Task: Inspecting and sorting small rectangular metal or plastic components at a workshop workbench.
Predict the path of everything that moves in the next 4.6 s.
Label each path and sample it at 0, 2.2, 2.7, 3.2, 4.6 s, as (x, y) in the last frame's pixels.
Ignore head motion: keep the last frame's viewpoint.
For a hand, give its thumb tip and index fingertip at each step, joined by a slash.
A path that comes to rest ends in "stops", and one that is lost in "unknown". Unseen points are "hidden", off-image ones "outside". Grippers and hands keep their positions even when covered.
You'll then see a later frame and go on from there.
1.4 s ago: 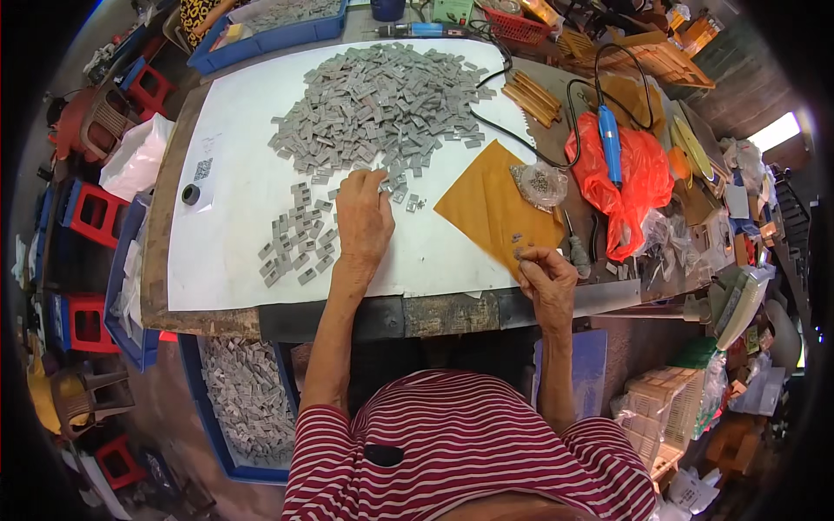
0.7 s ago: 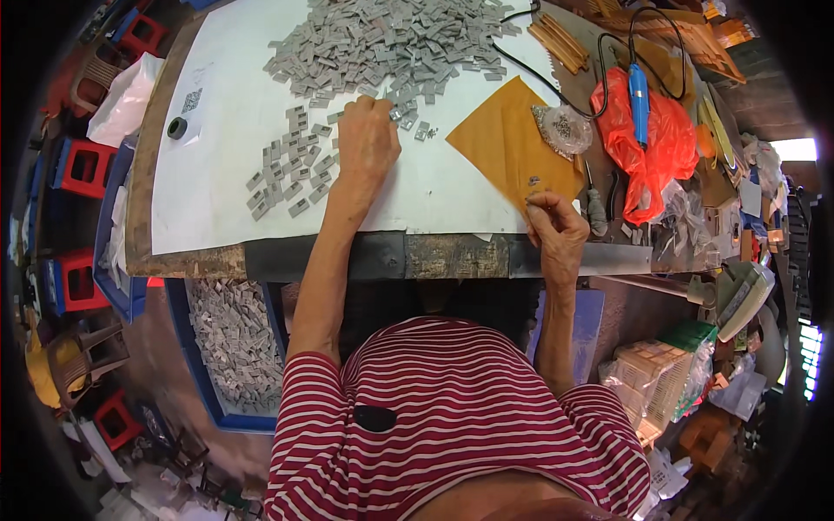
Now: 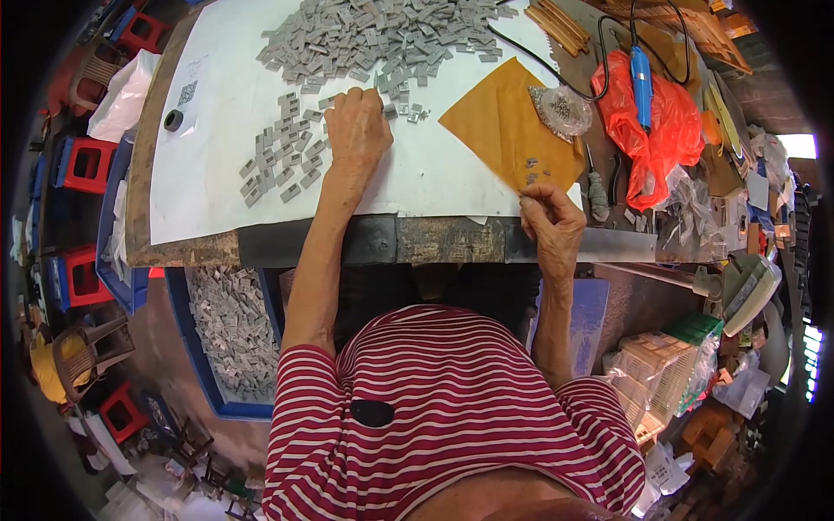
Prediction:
left hand: (375, 116)/(376, 109) (454, 202)/(462, 194) (452, 203)/(460, 198) (454, 207)/(462, 202) (443, 206)/(443, 189)
right hand: (525, 200)/(525, 192) (473, 206)/(474, 195) (471, 210)/(470, 200) (469, 208)/(468, 203) (464, 191)/(456, 189)

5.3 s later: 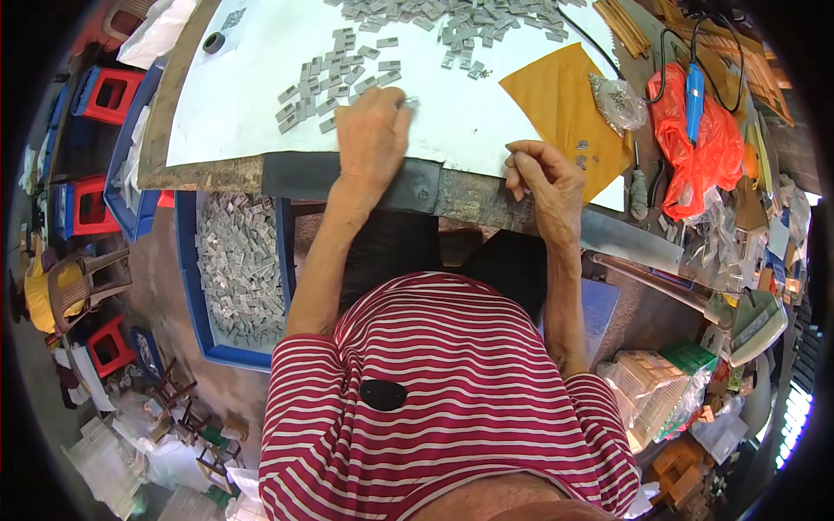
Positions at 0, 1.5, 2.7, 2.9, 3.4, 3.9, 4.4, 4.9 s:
small grey rectangular plate: (409, 104) hidden (385, 102) stops
small grey rectangular plate: hidden (435, 74) (504, 133) (516, 146) (516, 147) (524, 160) (517, 170) (518, 174)
left hand: (410, 110)/(405, 106) (432, 81)/(426, 69) (491, 136)/(492, 118) (499, 144)/(496, 134) (498, 147)/(496, 140) (504, 169)/(504, 156) (501, 174)/(503, 159) (506, 180)/(508, 164)
right hand: (520, 156)/(510, 149) (598, 159)/(594, 156) (600, 150)/(599, 154) (607, 156)/(602, 154) (559, 159)/(557, 159) (534, 161)/(531, 153) (522, 171)/(522, 162) (522, 174)/(518, 167)

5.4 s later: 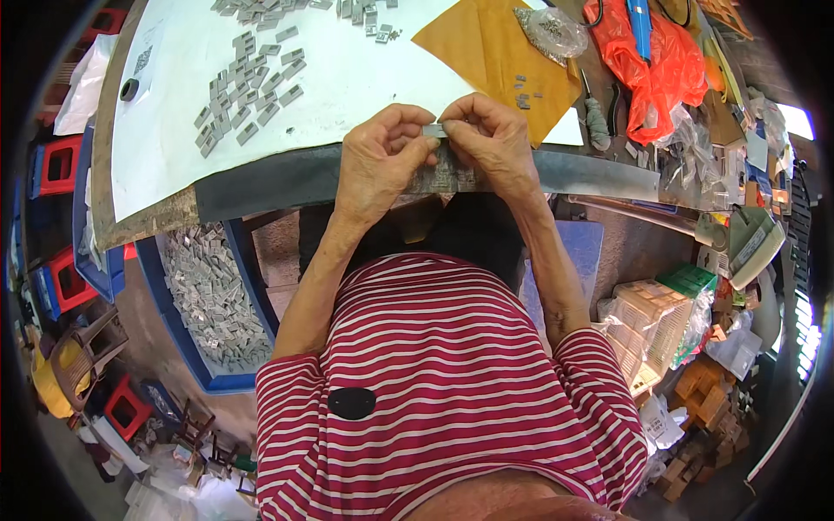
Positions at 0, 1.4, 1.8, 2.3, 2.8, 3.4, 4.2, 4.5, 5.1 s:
small grey rectangular plate: (435, 130) hidden hidden hidden (304, 73) stops
small grey rectangular plate: hidden hidden hidden hidden (409, 89) (434, 139) (438, 158) (433, 159) (435, 166)
left hand: (433, 140)/(431, 123) (324, 53)/(317, 42) (345, 6)/(327, 9) (332, 7)/(328, 9) (405, 81)/(408, 74) (431, 134)/(431, 126) (435, 156)/(435, 147) (432, 161)/(432, 153) (433, 168)/(435, 161)

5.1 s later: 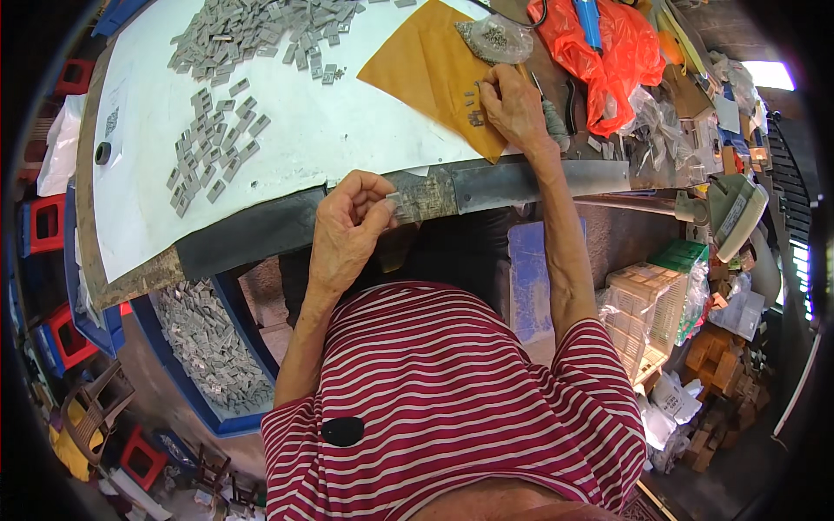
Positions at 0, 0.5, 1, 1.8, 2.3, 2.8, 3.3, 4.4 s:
small grey rectangular plate: (392, 199) (396, 205) (397, 203) (393, 195) (381, 153) (385, 151) (387, 160) (383, 165)
tiny metal clip: hidden hidden hidden (499, 90) (447, 117) (405, 143) (398, 156) hidden
left hand: (391, 202)/(392, 194) (394, 211)/(393, 202) (396, 208)/(395, 199) (387, 196)/(391, 178) (370, 147)/(371, 144) (374, 154)/(374, 146) (377, 163)/(373, 151) (379, 174)/(381, 157)
right hand: (484, 83)/(490, 80) (487, 79)/(493, 79) (489, 80)/(499, 80) (506, 88)/(504, 86) (457, 118)/(450, 110) (414, 143)/(405, 136) (407, 153)/(399, 137) (399, 158)/(392, 153)

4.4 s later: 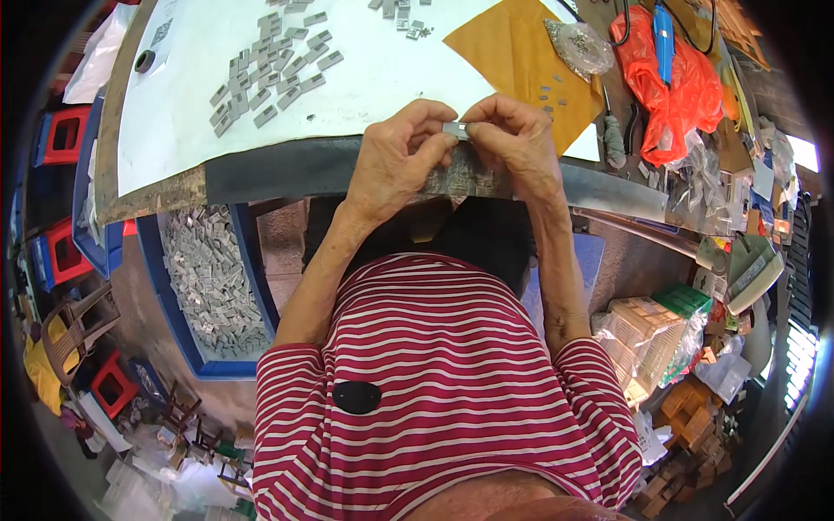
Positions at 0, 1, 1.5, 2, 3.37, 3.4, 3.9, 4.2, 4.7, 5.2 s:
small grey rectangular plate: (455, 130) (329, 93) (315, 100) stops
small grey rectangular plate: hidden hidden hidden hidden (418, 43) (424, 48) (457, 108) (466, 123) (459, 133) (455, 141)
tiny metal clip: hidden hidden hidden hidden (560, 90) (553, 94) (485, 113) (474, 121) hidden hidden
left hand: (448, 138)/(452, 123) (326, 102)/(321, 96) (305, 108)/(300, 99) (312, 107)/(308, 93) (413, 41)/(409, 31) (417, 45)/(415, 34) (445, 106)/(446, 102) (454, 126)/(454, 116) (449, 137)/(451, 123) (446, 142)/(450, 131)
right hand: (470, 128)/(464, 122) (467, 114)/(457, 111) (573, 95)/(570, 92) (561, 81)/(563, 79) (566, 90)/(567, 87) (559, 92)/(558, 88) (496, 117)/(489, 108) (486, 124)/(480, 116) (474, 133)/(475, 123) (470, 142)/(466, 134)

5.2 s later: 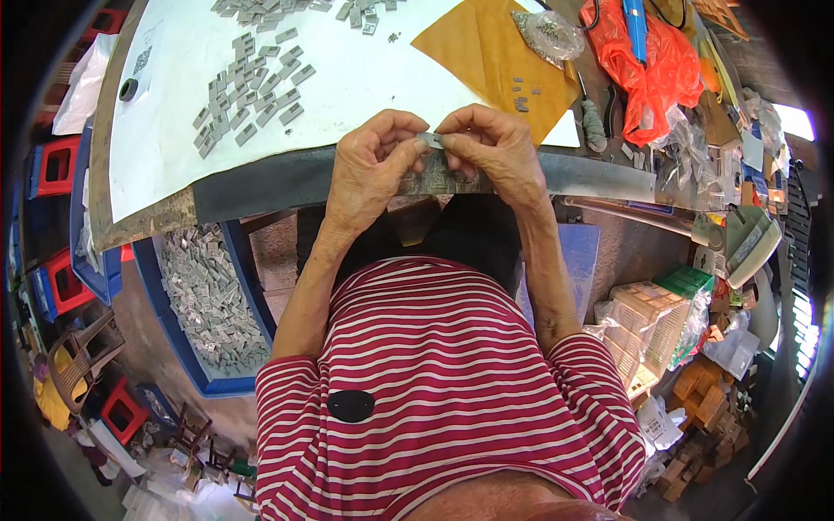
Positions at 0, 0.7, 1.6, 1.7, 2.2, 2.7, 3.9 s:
small grey rectangular plate: (431, 141) (431, 146) (394, 119) (369, 107) (318, 81) stops
left hand: (422, 142)/(425, 131) (424, 149)/(428, 137) (382, 127)/(380, 113) (363, 114)/(359, 105) (310, 88)/(305, 83) (302, 90)/(300, 84) (347, 25)/(348, 15)
right hand: (446, 140)/(443, 133) (441, 148)/(439, 143) (418, 109)/(410, 110) (427, 100)/(416, 102) (543, 83)/(537, 80) (522, 80)/(524, 77) (548, 76)/(543, 73)

